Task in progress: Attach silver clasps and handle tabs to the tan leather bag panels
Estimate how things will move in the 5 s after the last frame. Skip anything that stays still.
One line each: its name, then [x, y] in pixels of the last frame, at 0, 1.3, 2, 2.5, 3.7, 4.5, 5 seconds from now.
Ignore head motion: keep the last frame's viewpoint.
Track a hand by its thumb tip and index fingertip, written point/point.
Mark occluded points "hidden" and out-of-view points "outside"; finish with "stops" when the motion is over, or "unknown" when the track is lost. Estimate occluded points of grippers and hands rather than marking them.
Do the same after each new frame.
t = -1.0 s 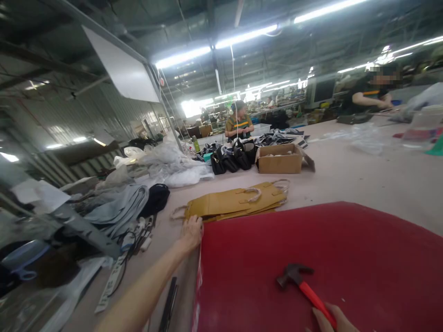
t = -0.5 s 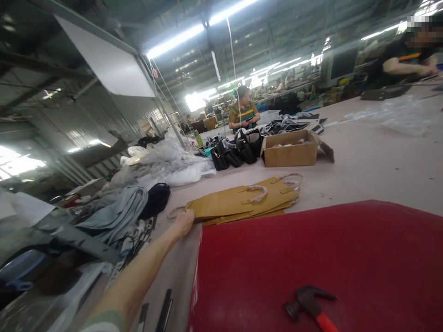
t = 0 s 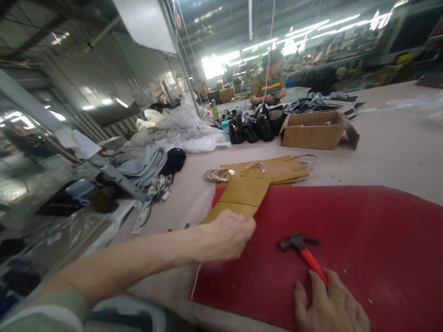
tan leather bag panel with handles: [239, 200] [243, 224] [244, 228] [244, 228] [246, 238] stops
two-pronged steel punch: [170, 231] [170, 231] [167, 244] [167, 242] [178, 267] [190, 273] [187, 278]
left hand: [245, 237]/[245, 228] outside/[235, 295] [171, 248]/[161, 253] [173, 247]/[169, 247] [184, 277]/[183, 264] [198, 279]/[198, 273] [199, 283]/[198, 276]
right hand: [303, 281]/[313, 272] [240, 279]/[244, 255] [245, 293]/[243, 257] [241, 292]/[243, 257] outside [257, 324]/outside [254, 328]/outside

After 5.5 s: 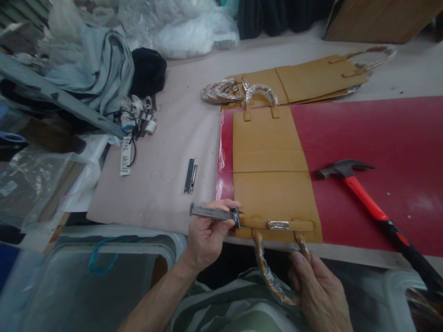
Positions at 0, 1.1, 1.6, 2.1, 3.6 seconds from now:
two-pronged steel punch: [215, 213] [214, 211] [218, 209] [220, 204] [216, 210]

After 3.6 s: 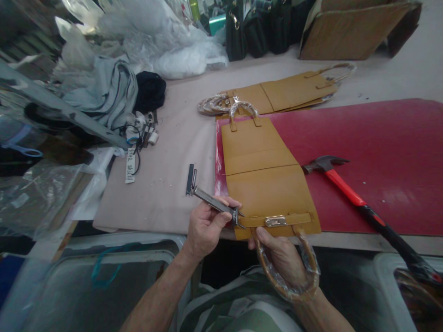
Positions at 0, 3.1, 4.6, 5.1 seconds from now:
red-handled claw hammer: [357, 202] [358, 211] [421, 217] [359, 205]
two-pronged steel punch: [215, 203] [243, 202] [246, 199] [241, 207]
left hand: [230, 211]/[230, 205] [244, 212]/[251, 207] [245, 213]/[252, 210] [245, 214]/[252, 210]
right hand: [257, 224]/[253, 246] [348, 218]/[359, 223] [400, 232]/[412, 253] [339, 211]/[334, 208]

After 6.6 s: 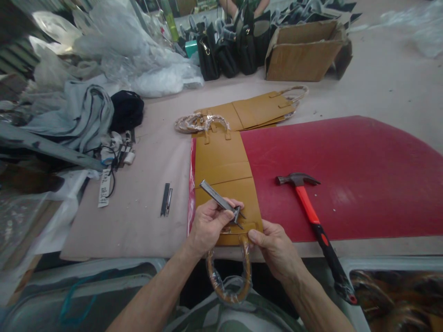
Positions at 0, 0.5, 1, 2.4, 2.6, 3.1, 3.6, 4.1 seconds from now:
red-handled claw hammer: [314, 221] [314, 221] [314, 221] [314, 221] [316, 223] [316, 235] [360, 267] hidden
two-pronged steel punch: [219, 199] [223, 203] [224, 204] [239, 213] [242, 211] [246, 213] [248, 212] [249, 210]
left hand: [234, 211]/[235, 206] [237, 215]/[239, 210] [238, 216]/[240, 212] [245, 220]/[250, 218] [245, 221]/[250, 217] [246, 222]/[251, 220] stops
right hand: [248, 231]/[248, 237] [246, 229]/[247, 236] [246, 241]/[244, 240] [277, 242]/[271, 235] [311, 231]/[312, 223] [306, 226]/[312, 232] [365, 287]/[378, 304] [423, 315]/[405, 309]

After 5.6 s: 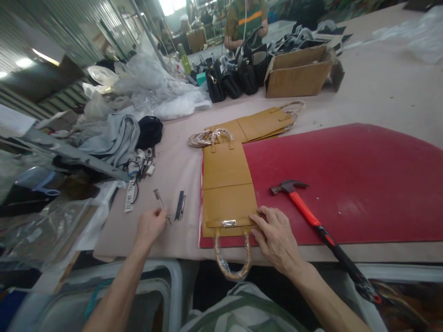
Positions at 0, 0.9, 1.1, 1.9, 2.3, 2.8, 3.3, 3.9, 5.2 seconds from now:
flat black chisel punch: [179, 205] [179, 205] [179, 205] [179, 205] [179, 205] [178, 198] [169, 202] [206, 207] [218, 219]
right hand: [255, 227]/[250, 218] [252, 226]/[246, 227] [252, 230]/[250, 234] [258, 220]/[251, 214] stops

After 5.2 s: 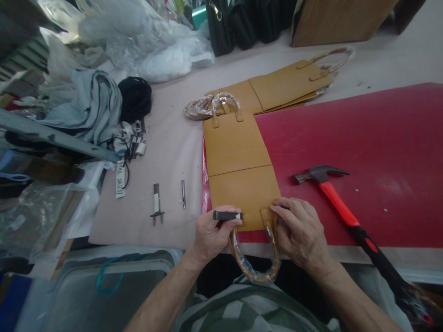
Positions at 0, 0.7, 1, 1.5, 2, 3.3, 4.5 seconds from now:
red-handled claw hammer: [352, 222] [352, 222] [352, 222] [352, 222] [352, 222] [387, 313] [297, 209]
flat black chisel punch: [227, 216] [232, 224] [234, 225] [237, 227] [241, 226] [236, 230] [240, 227]
left hand: [238, 218]/[238, 213] [242, 222]/[239, 217] [242, 222]/[240, 218] [244, 221]/[242, 218] [244, 219]/[246, 216] [245, 219]/[247, 221] [241, 220]/[245, 216]
right hand: [281, 217]/[269, 210] [281, 216]/[270, 210] [282, 218]/[271, 211] [282, 216]/[270, 211] [282, 217]/[270, 212] outside [286, 207]/[291, 209]

